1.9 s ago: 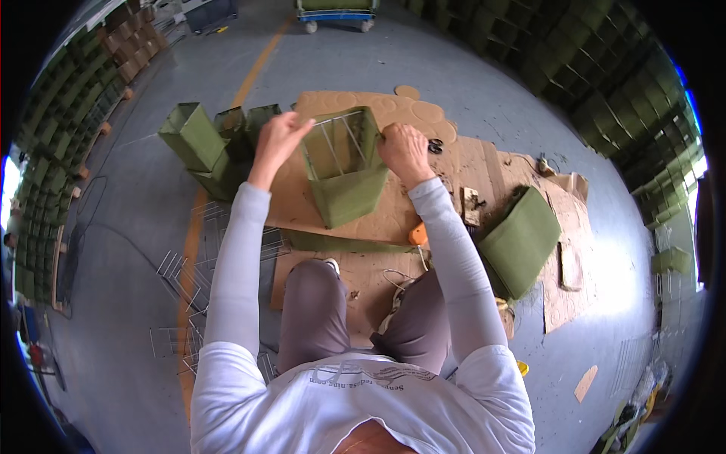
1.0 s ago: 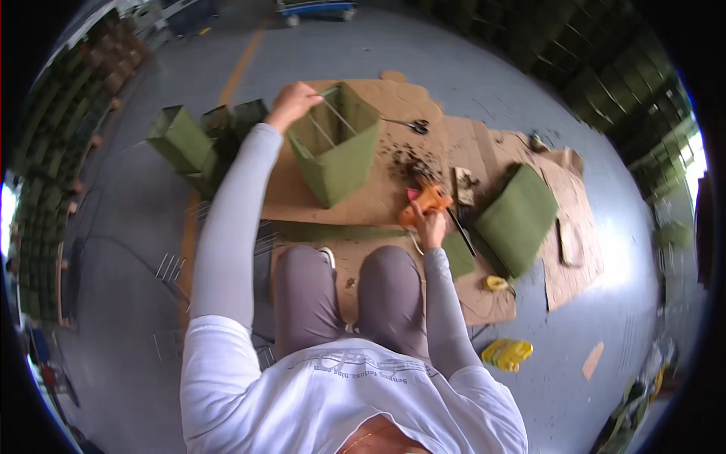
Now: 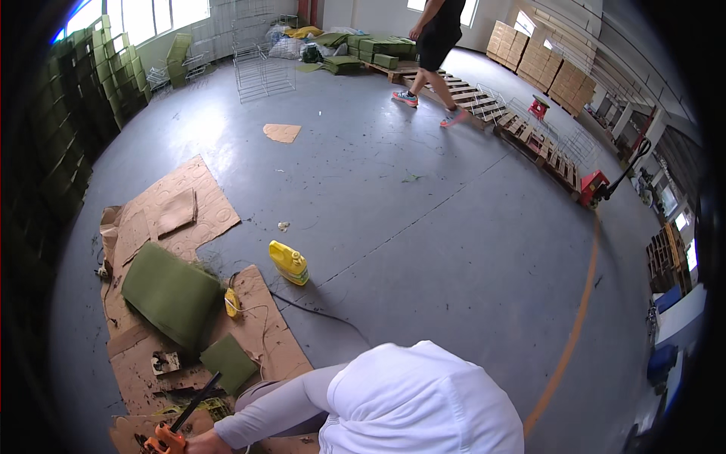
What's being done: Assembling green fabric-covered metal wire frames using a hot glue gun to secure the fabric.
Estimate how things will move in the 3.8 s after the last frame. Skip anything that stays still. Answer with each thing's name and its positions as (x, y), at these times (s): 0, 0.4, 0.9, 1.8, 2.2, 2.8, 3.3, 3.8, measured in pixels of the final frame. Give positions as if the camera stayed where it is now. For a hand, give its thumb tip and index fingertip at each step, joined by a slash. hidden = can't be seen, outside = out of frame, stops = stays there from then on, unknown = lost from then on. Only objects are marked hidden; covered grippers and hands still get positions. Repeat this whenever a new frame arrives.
orange hot glue gun: (166, 440) (167, 444) (160, 453) (162, 448) stops

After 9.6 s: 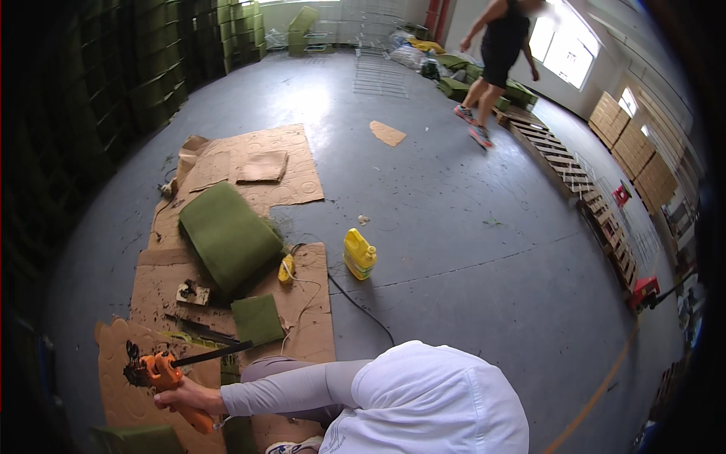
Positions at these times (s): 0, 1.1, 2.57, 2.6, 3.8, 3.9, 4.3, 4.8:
green fabric-covered wire frame: (138, 440) (159, 452) stops
orange hot glue gun: (161, 372) (233, 435) (239, 444) (238, 445) (233, 447) (231, 448) (227, 451) (224, 453)
right hand: (156, 397)/(157, 392) (255, 451)/(248, 447) outside outside outside outside outside outside

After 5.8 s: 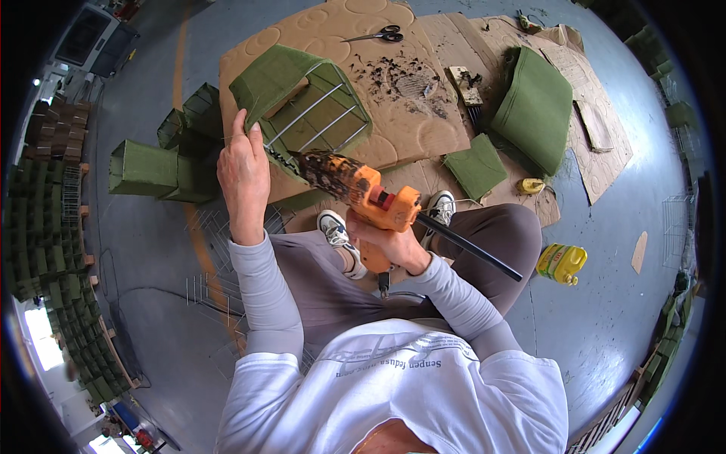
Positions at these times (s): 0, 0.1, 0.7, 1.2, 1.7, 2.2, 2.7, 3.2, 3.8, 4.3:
orange hot glue gun: (364, 192) (370, 197) (382, 202) (379, 200) (392, 194) (389, 197) (400, 189) (408, 184) (416, 177) (420, 173)
right hand: (345, 231)/(349, 218) (353, 234)/(357, 222) (368, 236)/(370, 222) (366, 235)/(367, 222) (374, 225)/(378, 217) (370, 226)/(374, 219) (379, 219)/(382, 211) (384, 210)/(388, 206) (391, 202)/(395, 191) (395, 197)/(398, 191)

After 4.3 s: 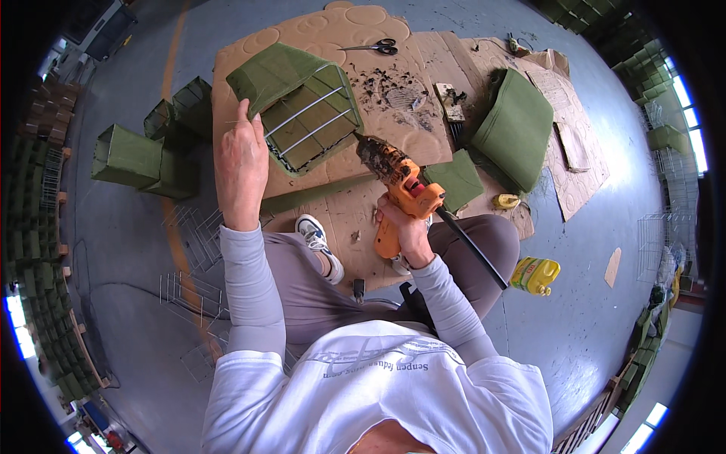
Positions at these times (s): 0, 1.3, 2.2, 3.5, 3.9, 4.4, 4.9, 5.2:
green fabric-covered wire frame: (295, 106) (321, 110) (330, 95) (332, 90) (324, 92) (321, 87) stops
orange hot glue gun: (404, 180) (383, 168) (380, 161) (396, 181) (403, 180) (407, 178) (414, 172) (418, 167)
left hand: (257, 117)/(244, 102) (276, 101)/(270, 83) (272, 83)/(264, 71) (298, 87)/(305, 70) (291, 96)/(291, 75) (300, 93)/(299, 73) (302, 92)/(300, 83) (300, 93)/(299, 82)
right hand: (379, 202)/(382, 196) (367, 193)/(373, 189) (363, 184)/(368, 187) (380, 202)/(373, 197) (384, 204)/(384, 201) (388, 202)/(389, 198) (395, 197)/(395, 194) (398, 196)/(399, 189)

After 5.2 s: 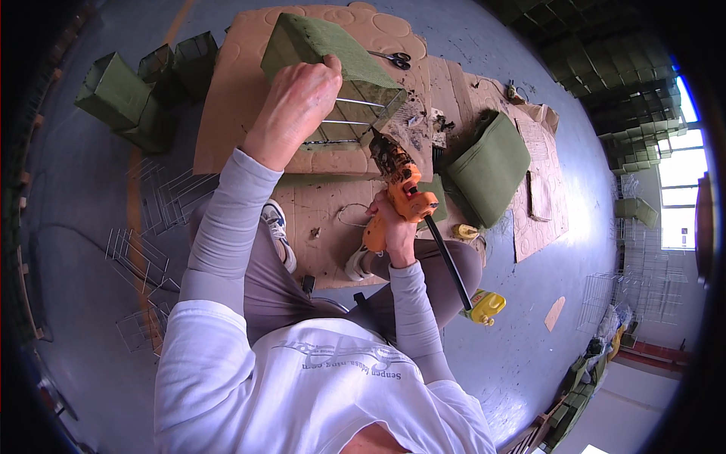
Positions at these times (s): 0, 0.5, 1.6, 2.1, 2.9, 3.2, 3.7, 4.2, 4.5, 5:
orange hot glue gun: (403, 179) (406, 177) (417, 171) (412, 172) (410, 175) (403, 181) (393, 184) (394, 183) stops
right hand: (376, 202)/(379, 196) (380, 198)/(380, 193) (388, 190)/(391, 182) (385, 188)/(388, 182) (383, 193)/(385, 186) (378, 200)/(380, 194) (370, 205)/(370, 201) stops

